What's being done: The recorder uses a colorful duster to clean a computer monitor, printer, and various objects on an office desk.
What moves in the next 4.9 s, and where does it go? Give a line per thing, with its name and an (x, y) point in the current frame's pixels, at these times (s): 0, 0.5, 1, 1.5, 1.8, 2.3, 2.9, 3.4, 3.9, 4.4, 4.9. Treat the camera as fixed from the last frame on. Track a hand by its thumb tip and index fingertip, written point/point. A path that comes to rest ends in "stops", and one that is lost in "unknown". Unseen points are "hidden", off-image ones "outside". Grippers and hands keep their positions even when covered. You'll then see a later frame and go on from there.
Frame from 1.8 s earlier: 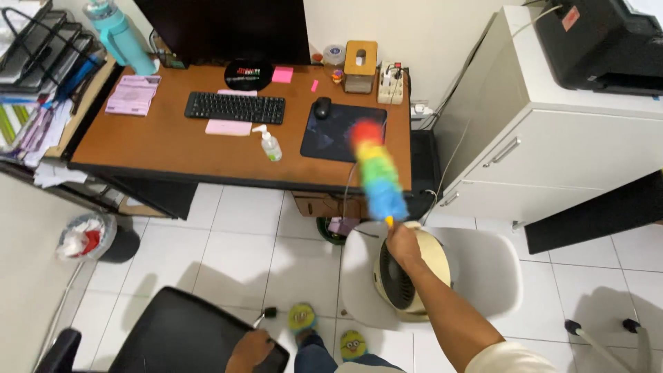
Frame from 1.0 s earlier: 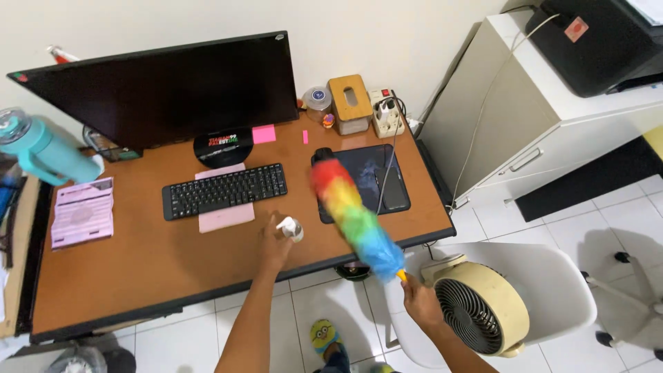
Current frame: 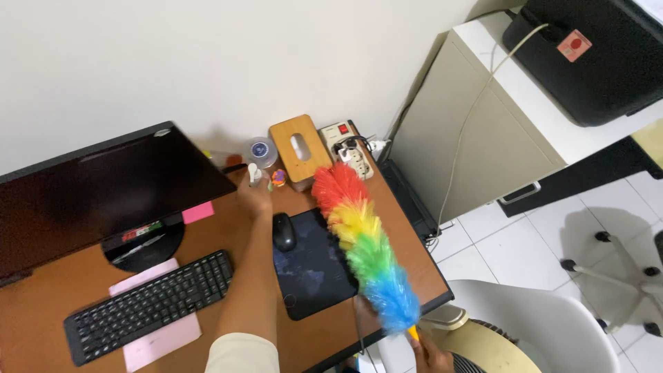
rainbow feather duster: (367, 249) (295, 182) (368, 214) (385, 158) (362, 162) (322, 179) (69, 198) outside (83, 211) (125, 263) (143, 215)
left hand: (266, 177)/(252, 170) (267, 212)/(252, 205) (307, 235)/(303, 225) (345, 215)/(342, 204) (323, 193)/(317, 176) (298, 210)/(293, 199) (252, 258)/(256, 247) (114, 336)/(120, 329) (17, 342)/outside outside/(56, 352) (37, 265)/(49, 257)
right hand: (413, 338)/(417, 326) (354, 245)/(355, 242) (403, 285)/(404, 279) (431, 207)/(432, 207) (414, 215)/(414, 206) (377, 242)/(376, 232) (239, 227)/(238, 210) (135, 345)/(135, 345) (251, 234)/(255, 228) (251, 205)/(253, 195) (293, 192)/(297, 182)

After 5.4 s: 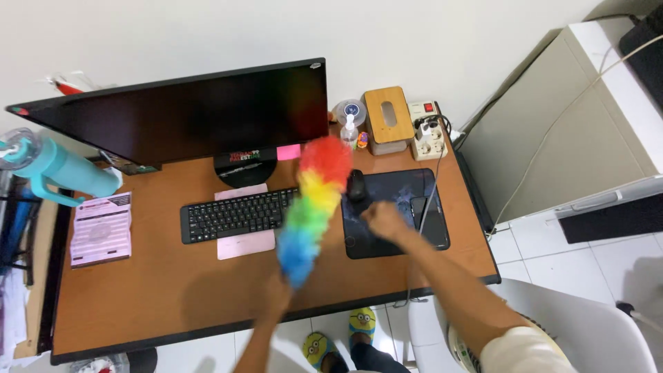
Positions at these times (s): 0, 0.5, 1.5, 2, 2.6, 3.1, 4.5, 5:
rainbow feather duster: (311, 212) (379, 210) (413, 211) (400, 231) (392, 252) (376, 253) (372, 232) (385, 186)
black computer mouse: (355, 185) (355, 185) (333, 183) (327, 209) stops
left hand: (286, 268)/(283, 265) (338, 251)/(334, 236) (346, 200)/(332, 178) (340, 236)/(333, 220) (338, 233)/(339, 234) (388, 172)/(388, 172) (391, 216)/(394, 206) (380, 180)/(378, 173)
right hand: (359, 216)/(367, 224) (376, 255)/(382, 249) (407, 262)/(410, 263) (403, 289)/(410, 276) (409, 320)/(410, 298) (409, 313)/(406, 290) (410, 282)/(405, 257) (405, 231)/(402, 212)

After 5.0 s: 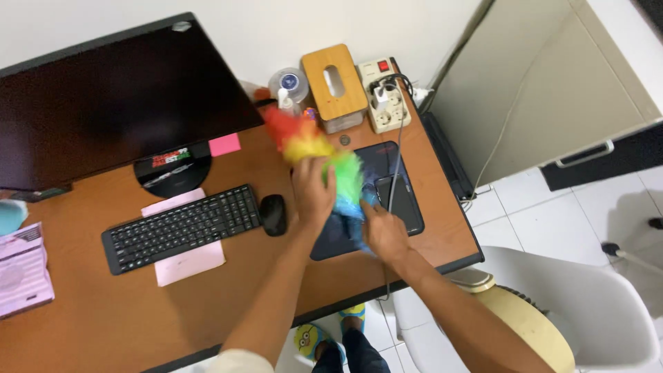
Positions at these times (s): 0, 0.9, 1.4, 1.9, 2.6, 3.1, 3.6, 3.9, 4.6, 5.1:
rainbow feather duster: (340, 174) (339, 198) (392, 149) (392, 152) (387, 171) (388, 160) (354, 134) (310, 198) (284, 169) (263, 214)
clear pump bottle: (287, 104) (287, 104) (305, 119) (276, 53) (294, 74) stops
left hand: (330, 170)/(327, 162) (292, 161)/(286, 152) (317, 133)/(298, 117) (299, 72)/(267, 59) (312, 131)/(302, 109) (310, 124)/(294, 111) (308, 138)/(303, 135) (311, 200)/(316, 197) (244, 210)/(245, 205) (196, 247)/(193, 238)
right hand: (366, 223)/(361, 202) (377, 250)/(373, 225) (401, 210)/(402, 200) (404, 215)/(406, 205) (405, 229)/(408, 218) (398, 220)/(400, 212) (360, 202)/(364, 193) (338, 261)/(338, 244) (300, 206)/(300, 192) (284, 264)/(282, 242)

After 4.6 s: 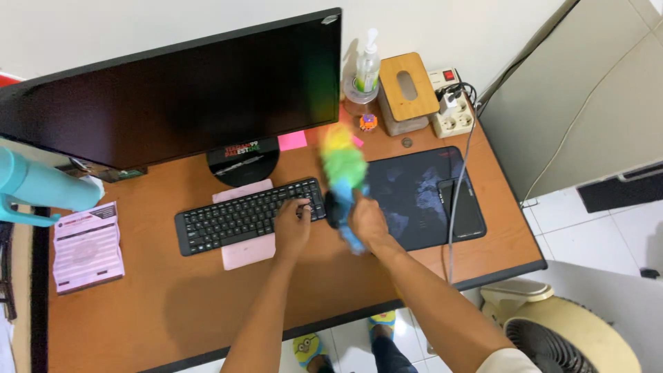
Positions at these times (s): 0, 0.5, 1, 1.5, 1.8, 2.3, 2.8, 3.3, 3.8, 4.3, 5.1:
rainbow feather duster: (344, 169) (313, 220) (253, 222) (319, 252) (322, 291) (220, 345) (169, 302) (143, 273) (173, 260) (164, 258) (175, 248)
pad of pink printed forms: (87, 248) (87, 248) (87, 248) (87, 248) (87, 248) (87, 248) (96, 268) (98, 256) (83, 260) (77, 257) (77, 257)
left hand: (307, 207)/(306, 202) (256, 242)/(253, 232) (225, 265)/(216, 247) (229, 267)/(222, 252) (232, 273)/(225, 256) (145, 305)/(140, 302) (90, 296)/(66, 275) (126, 274)/(111, 255) (110, 257)/(89, 246) (128, 279)/(117, 260) (139, 272)/(126, 251)
right hand: (359, 206)/(357, 192) (340, 264)/(338, 241) (299, 262)/(295, 233) (339, 302)/(342, 279) (370, 345)/(363, 320) (305, 342)/(287, 323) (240, 336)/(234, 313) (215, 308)/(214, 285) (223, 307)/(229, 284) (223, 299)/(223, 277) (225, 289)/(227, 274)

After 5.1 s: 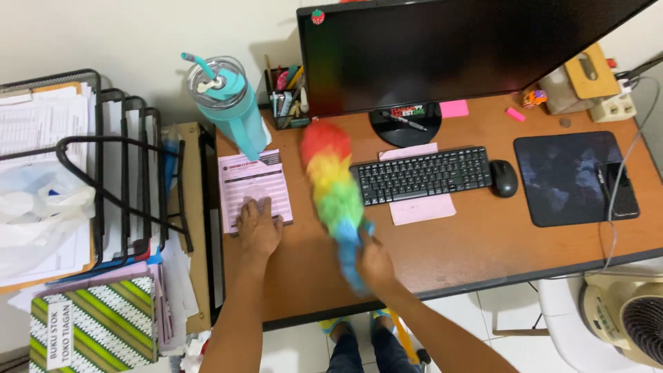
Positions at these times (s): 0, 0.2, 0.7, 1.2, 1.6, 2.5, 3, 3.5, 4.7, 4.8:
rainbow feather duster: (336, 197) (341, 203) (349, 213) stops
bright pink sticky note pad: (454, 108) (454, 108) (454, 108) (454, 108) (454, 108) (454, 108) (454, 108) (454, 108) (456, 120) (441, 119)
small pink eraser-like strip: (516, 114) (516, 114) (516, 114) (516, 114) (516, 114) (516, 114) (516, 114) (500, 112) (464, 117) (452, 117)
pen: (407, 121) (407, 121) (406, 125) (330, 162) (282, 96) (289, 102) hidden hidden hidden hidden
left hand: (281, 219)/(268, 198) (285, 219)/(271, 201) (323, 242)/(324, 222) (323, 153)/(318, 144) (283, 103)/(280, 98) (289, 100)/(292, 96) (292, 111)/(283, 90) (356, 176)/(360, 161) (371, 177)/(377, 162) (371, 177)/(377, 162)
right hand: (363, 244)/(361, 230) (379, 230)/(386, 218) (418, 136)/(415, 128) (336, 174)/(330, 164) (336, 173)/(332, 165) (375, 182)/(371, 176) (467, 154)/(465, 151) (500, 124)/(499, 117) (458, 136)/(462, 120) (443, 138)/(447, 120)

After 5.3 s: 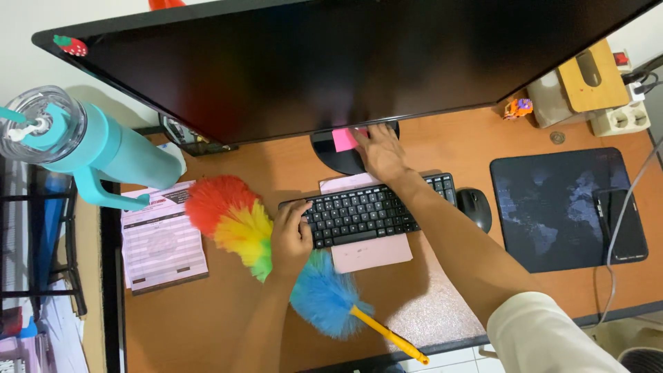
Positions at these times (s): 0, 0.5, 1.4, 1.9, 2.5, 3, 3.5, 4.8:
black computer mouse: (474, 209) (474, 209) (474, 209) (474, 209) (474, 209) (474, 209) (474, 209) (470, 224)
black keyboard: (368, 211) (368, 211) (368, 211) (368, 211) (361, 197) (347, 176) (346, 177) (347, 166)
bright pink sticky note pad: (346, 139) (349, 134) (344, 152) (344, 152) (344, 152) (344, 152) (344, 152) hidden
small pink eraser-like strip: (374, 139) (348, 128) (345, 148) (345, 148) (345, 148) hidden hidden hidden
pale pink paper sheet: (371, 251) (371, 251) (371, 251) (371, 251) (371, 251) (371, 251) (351, 234) (385, 245)
left hand: (301, 220)/(308, 204) (304, 219)/(311, 203) (295, 264)/(292, 243) (297, 291)/(298, 271) (291, 205)/(274, 186) (255, 178)/(258, 174) (248, 177)/(260, 181) (363, 241)/(337, 219)
right hand: (361, 148)/(353, 129) (367, 150)/(353, 132) (366, 323)/(372, 302) (398, 277)/(402, 264) (438, 179)/(444, 162) (427, 157)/(427, 136) (364, 260)/(361, 244) (450, 233)/(490, 212)

